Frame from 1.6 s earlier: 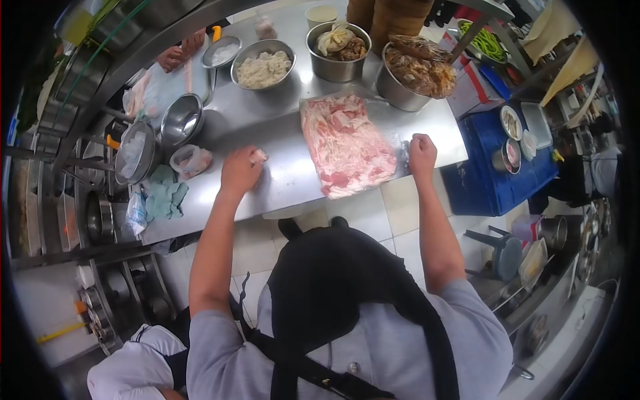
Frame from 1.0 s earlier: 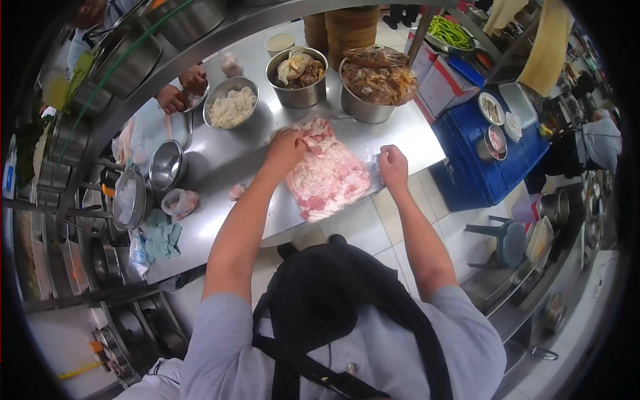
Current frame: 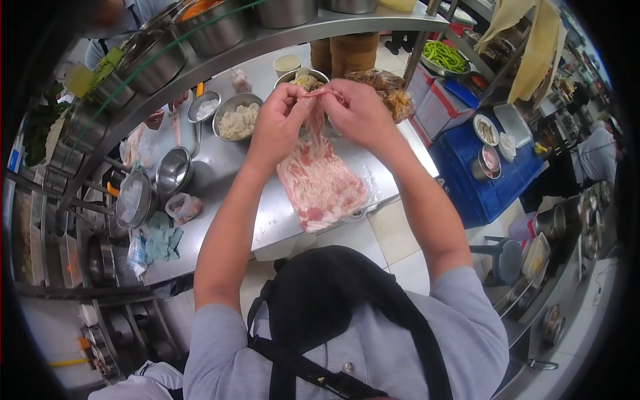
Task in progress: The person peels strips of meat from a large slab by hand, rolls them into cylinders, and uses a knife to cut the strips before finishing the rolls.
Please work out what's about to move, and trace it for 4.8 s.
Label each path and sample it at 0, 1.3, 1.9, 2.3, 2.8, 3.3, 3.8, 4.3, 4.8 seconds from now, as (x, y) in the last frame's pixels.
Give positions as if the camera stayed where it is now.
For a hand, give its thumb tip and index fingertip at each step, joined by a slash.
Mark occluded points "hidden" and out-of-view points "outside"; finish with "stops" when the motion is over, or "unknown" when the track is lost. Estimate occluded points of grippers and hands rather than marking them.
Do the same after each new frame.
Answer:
thin strip of fatty meat: (316, 112) (314, 181) (318, 182) (317, 178) (309, 162) (274, 140) (221, 174) (217, 188) (223, 219)
left hand: (312, 100)/(311, 97) (308, 183)/(310, 174) (316, 182)/(316, 173) (306, 180)/(308, 170) (265, 145)/(264, 134) (232, 115)/(233, 99) (163, 160)/(160, 147) (182, 170)/(184, 162) (228, 226)/(227, 214)
right hand: (325, 97)/(324, 103) (315, 190)/(317, 186) (320, 187)/(320, 191) (330, 184)/(329, 188) (356, 179)/(358, 183) (327, 163)/(325, 147) (268, 193)/(271, 196) (257, 216)/(250, 206) (235, 223)/(238, 219)

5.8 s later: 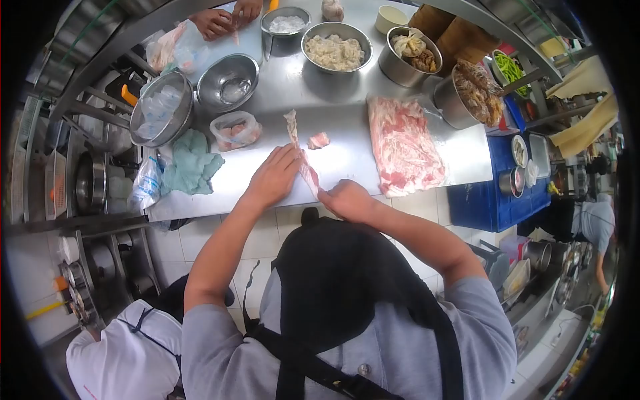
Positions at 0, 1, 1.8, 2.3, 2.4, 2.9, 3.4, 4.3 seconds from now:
small pink meat roll: (319, 141) (319, 141) (310, 152) (312, 173) (312, 174) (307, 174) hidden hidden
thin strip of fatty meat: (302, 158) (307, 161) (311, 169) (301, 149) (300, 148) (298, 146) (301, 149) (306, 148)
left hand: (294, 171)/(300, 160) (308, 159)/(304, 138) (308, 158)/(309, 141) (310, 188)/(312, 165) (311, 191)/(313, 167) (301, 169)/(301, 162) (310, 185)/(311, 171) (306, 35)/(304, 24)
right hand: (332, 203)/(330, 199) (327, 202)/(326, 200) (325, 201)/(325, 199) (319, 200)/(322, 197) (317, 196)/(318, 192) (310, 163)/(314, 164) (323, 156)/(322, 152) (343, 181)/(345, 179)

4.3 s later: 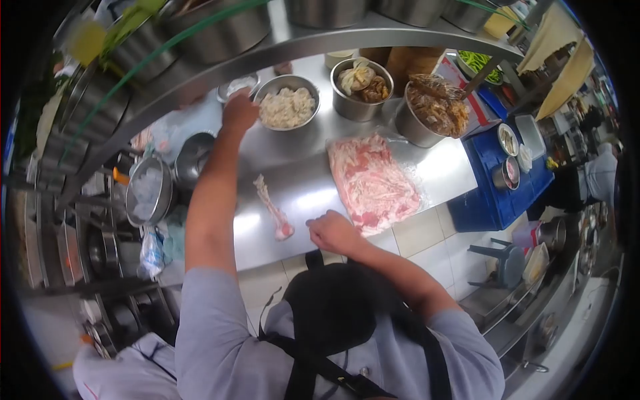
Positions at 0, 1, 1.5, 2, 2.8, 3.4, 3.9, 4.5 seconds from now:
left hand: (254, 100)/(250, 89) (265, 225)/(274, 215) (259, 214)/(268, 201) (282, 240)/(281, 227) (284, 234)/(286, 226) (284, 234)/(281, 224) (278, 229)/(276, 216) (270, 221)/(266, 208)

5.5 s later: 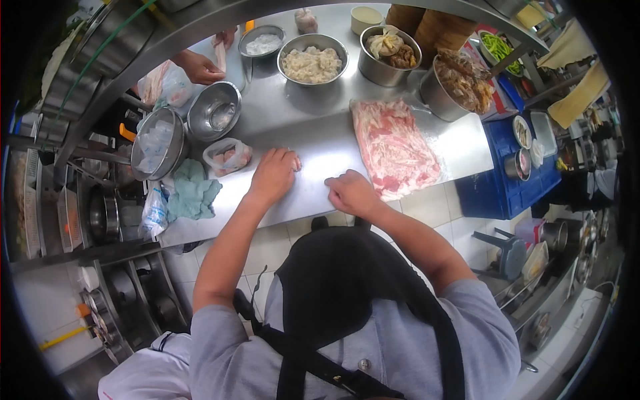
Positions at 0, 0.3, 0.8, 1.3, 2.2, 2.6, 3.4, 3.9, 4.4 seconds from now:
thin strip of fatty meat: (296, 161) (288, 141) (298, 143) (292, 177) (217, 165) (218, 166) hidden hidden hidden
left hand: (288, 168)/(293, 158) (283, 149)/(283, 133) (294, 141)/(298, 135) (275, 162)/(300, 169) (208, 162)/(209, 165) (210, 159)/(211, 164) (379, 146)/(376, 139) (378, 136)/(380, 128) (403, 117)/(406, 110)
right hand: (333, 193)/(332, 187) (334, 192)/(331, 186) (322, 178)/(323, 157) (292, 182)/(289, 173) (218, 173)/(217, 159) (224, 175)/(219, 162) (386, 195)/(383, 187) (415, 171)/(416, 163) (425, 150)/(422, 146)

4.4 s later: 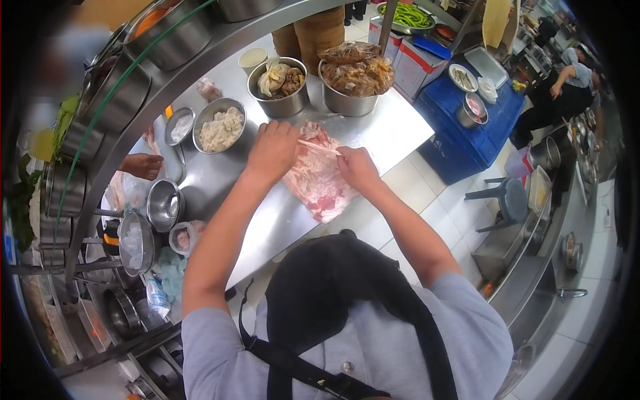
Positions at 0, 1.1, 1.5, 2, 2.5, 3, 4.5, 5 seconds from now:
thin strip of fatty meat: (318, 147) (240, 199) (242, 199) (245, 201) (248, 202) (245, 200) stops
left hand: (294, 145)/(294, 137) (225, 205)/(229, 194) (249, 218)/(253, 209) (249, 219)/(253, 205) (249, 214)/(250, 202) (216, 189)/(216, 180) (217, 137)/(219, 131) (187, 132)/(186, 129)
right hand: (341, 158)/(338, 156) (273, 224)/(282, 222) (280, 220)/(288, 225) (284, 232)/(294, 233) (290, 231)/(299, 232) (292, 233)/(299, 230) (289, 222)/(294, 222) (291, 221)/(297, 222)

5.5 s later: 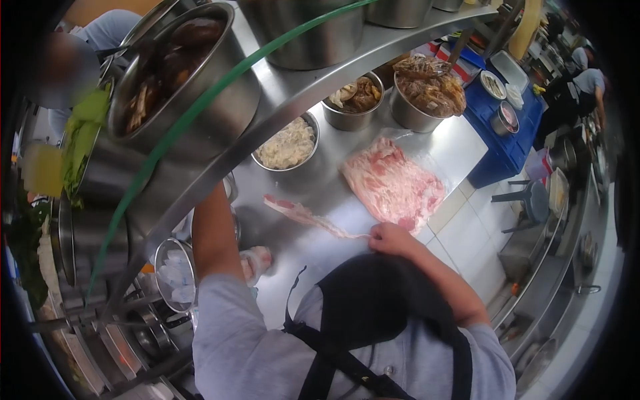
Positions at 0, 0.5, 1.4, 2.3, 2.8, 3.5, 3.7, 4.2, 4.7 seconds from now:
thin strip of fatty meat: (313, 219) (328, 226) (328, 228) (326, 223) (331, 228) (324, 225) (326, 226) (323, 224) (320, 223)
small pale piece of filling: hidden (293, 204) (346, 233) (341, 231) (375, 246) (366, 246) hidden hidden hidden
left hand: (220, 143)/(221, 140) (288, 211)/(287, 204) (342, 239)/(341, 231) (341, 236)/(336, 229) (375, 253)/(373, 245) (360, 242)/(354, 238) (346, 241)/(339, 236) (370, 251)/(364, 246) (355, 240)/(349, 233)
right hand: (371, 242)/(374, 242) (372, 245)/(376, 246) (376, 249)/(381, 252) (378, 250)/(379, 253) (377, 245)/(381, 246) (377, 243)/(369, 238) (377, 245)/(368, 239) (383, 232)/(375, 226) (402, 218)/(393, 215)

